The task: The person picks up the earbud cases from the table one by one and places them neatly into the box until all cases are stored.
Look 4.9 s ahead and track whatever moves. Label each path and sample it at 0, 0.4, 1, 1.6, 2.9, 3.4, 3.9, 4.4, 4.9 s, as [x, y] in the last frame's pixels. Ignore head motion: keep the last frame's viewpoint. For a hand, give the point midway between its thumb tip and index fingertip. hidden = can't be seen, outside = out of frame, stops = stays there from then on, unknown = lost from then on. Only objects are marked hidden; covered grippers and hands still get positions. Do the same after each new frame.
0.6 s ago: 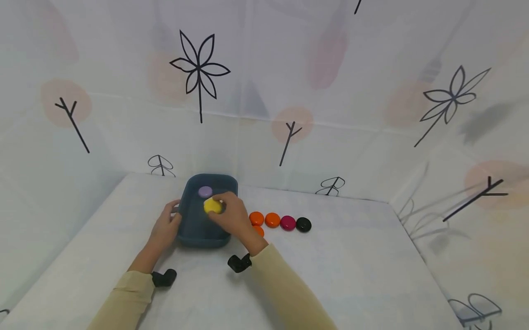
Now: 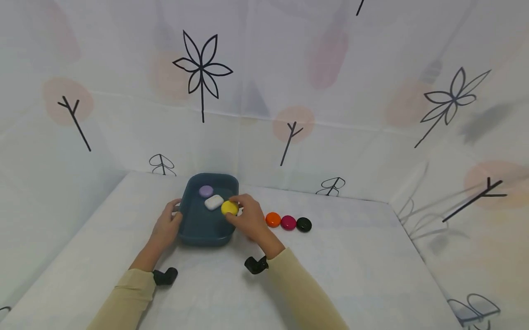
yellow round earbud case: [230, 208] [245, 210] [260, 215] [269, 223] [273, 234] stops
right hand: [235, 208] [250, 209] [266, 214] [275, 223] [278, 236] [277, 234] [273, 222] [261, 210] [244, 206]

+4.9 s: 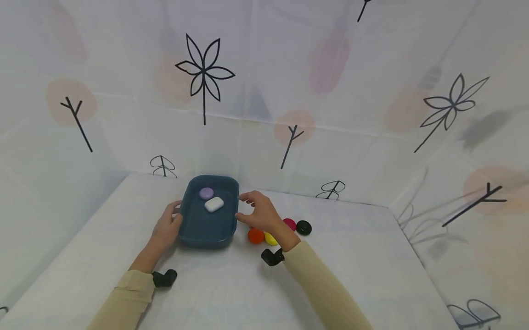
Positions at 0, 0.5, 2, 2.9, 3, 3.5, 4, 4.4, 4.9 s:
right hand: [244, 208] [227, 206] [220, 204] [221, 204] [221, 205] [221, 206] [221, 207] [220, 205] [219, 203]

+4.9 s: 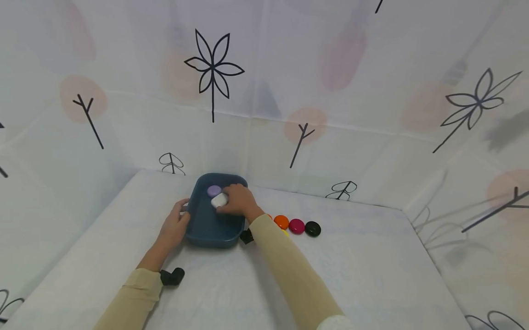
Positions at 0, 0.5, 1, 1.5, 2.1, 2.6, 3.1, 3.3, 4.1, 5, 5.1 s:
white rectangular earbud case: [219, 200] [218, 200] [220, 202] [225, 202] [231, 201] [245, 205] [262, 207] [267, 209] [292, 223] [300, 240] [300, 240]
right hand: [227, 202] [225, 202] [226, 204] [230, 203] [237, 203] [252, 207] [268, 209] [273, 210] [299, 225] [309, 244] [309, 244]

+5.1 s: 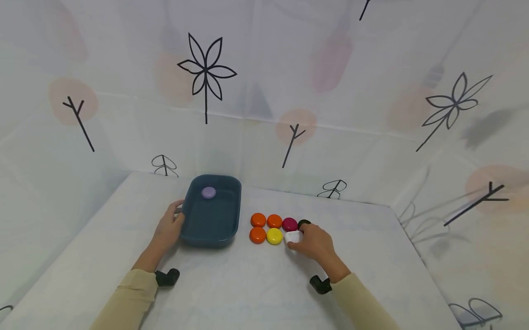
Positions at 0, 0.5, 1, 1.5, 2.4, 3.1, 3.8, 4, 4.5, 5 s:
right hand: [301, 241] [299, 242] [299, 241] [300, 237] [287, 222] [272, 215] [253, 205] [248, 200] [235, 189] [228, 181]

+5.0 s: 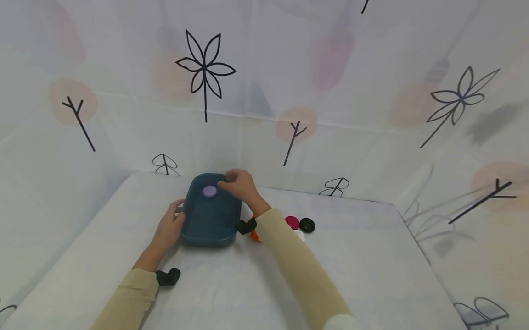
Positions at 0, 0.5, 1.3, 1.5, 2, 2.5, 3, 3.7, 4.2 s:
right hand: [228, 180] [219, 179] [217, 183] [217, 183] [216, 187] [216, 190] [216, 193] [215, 190] [209, 188]

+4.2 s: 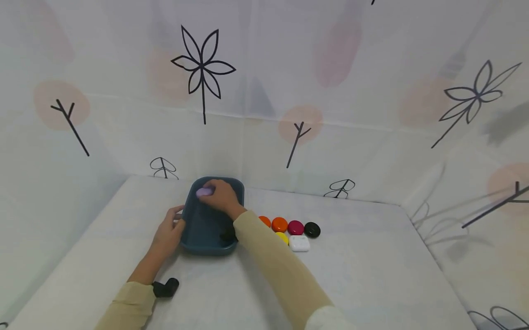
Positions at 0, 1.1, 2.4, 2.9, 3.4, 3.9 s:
lavender round earbud case: [204, 192] [208, 191] [253, 207] [286, 219] [315, 237] [320, 244]
right hand: [209, 192] [214, 192] [259, 208] [293, 222] [323, 239] [329, 246]

